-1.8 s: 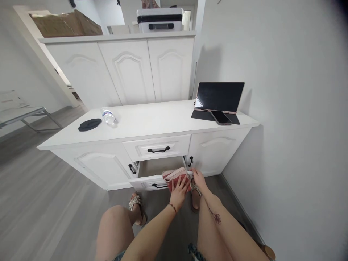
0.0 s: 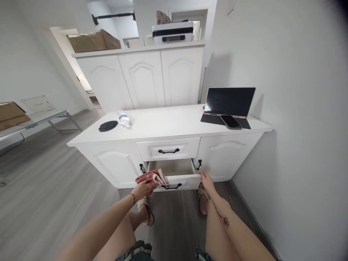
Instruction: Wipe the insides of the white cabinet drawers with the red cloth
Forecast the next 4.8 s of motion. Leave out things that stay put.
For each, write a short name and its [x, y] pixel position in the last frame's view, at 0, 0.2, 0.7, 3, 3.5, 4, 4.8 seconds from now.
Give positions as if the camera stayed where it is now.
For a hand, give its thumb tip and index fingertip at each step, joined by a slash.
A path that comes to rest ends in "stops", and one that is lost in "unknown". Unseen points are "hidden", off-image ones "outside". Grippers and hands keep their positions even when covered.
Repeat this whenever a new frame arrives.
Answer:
red cloth: [153, 178] [159, 177] [178, 176] [148, 186] [150, 191] [152, 199] [159, 197]
white drawer with black handle: [171, 182] [172, 182] [170, 182] [170, 182] [170, 182] [170, 177] [170, 169]
left hand: [148, 191]/[157, 188] [156, 191]/[165, 189] [175, 191]/[183, 187] [153, 197]/[157, 194] unknown
right hand: [201, 171]/[198, 175] [201, 171]/[198, 176] [202, 169]/[198, 175] [195, 172]/[195, 170] [174, 189]/[171, 189] [173, 184]/[171, 183] [172, 171]/[170, 171]

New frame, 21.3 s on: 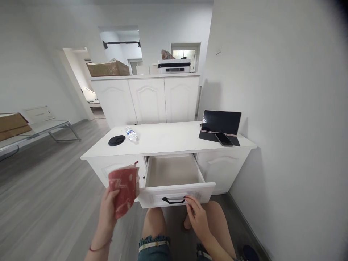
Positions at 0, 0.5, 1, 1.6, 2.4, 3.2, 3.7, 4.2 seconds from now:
red cloth: [124, 189] [145, 190] [159, 188] [193, 183] [175, 187] [148, 197] [171, 198] hidden
white drawer with black handle: [174, 195] [175, 192] [177, 192] [173, 191] [174, 188] stops
left hand: [123, 188]/[123, 184] [158, 195]/[158, 186] [172, 196]/[173, 186] [202, 198]/[208, 189] [178, 207]/[184, 196] [158, 205]/[160, 196] [178, 197]/[181, 196] unknown
right hand: [189, 204]/[184, 199] [217, 185]/[213, 181] [215, 184]/[211, 183] [213, 181]/[207, 182] [212, 180]/[208, 180] [212, 180]/[208, 180] [211, 178]/[208, 178] [211, 177]/[206, 179]

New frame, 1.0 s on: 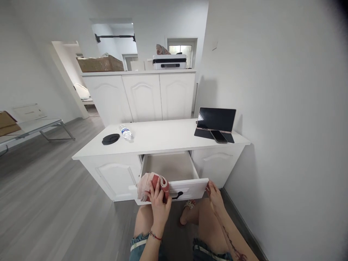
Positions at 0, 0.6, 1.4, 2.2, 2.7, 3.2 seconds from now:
red cloth: [153, 187] [187, 181] [170, 185] [143, 195] [166, 196] hidden
white drawer with black handle: [172, 190] [168, 189] [169, 186] stops
left hand: [166, 194]/[167, 184] [196, 195]/[202, 186] [173, 205]/[178, 193] [153, 203]/[155, 194] [173, 195]/[176, 194] unknown
right hand: [209, 181]/[205, 180] [207, 178]/[201, 179] [206, 177]/[203, 177] [207, 177]/[203, 177] [205, 175]/[202, 175] [205, 174]/[201, 176]

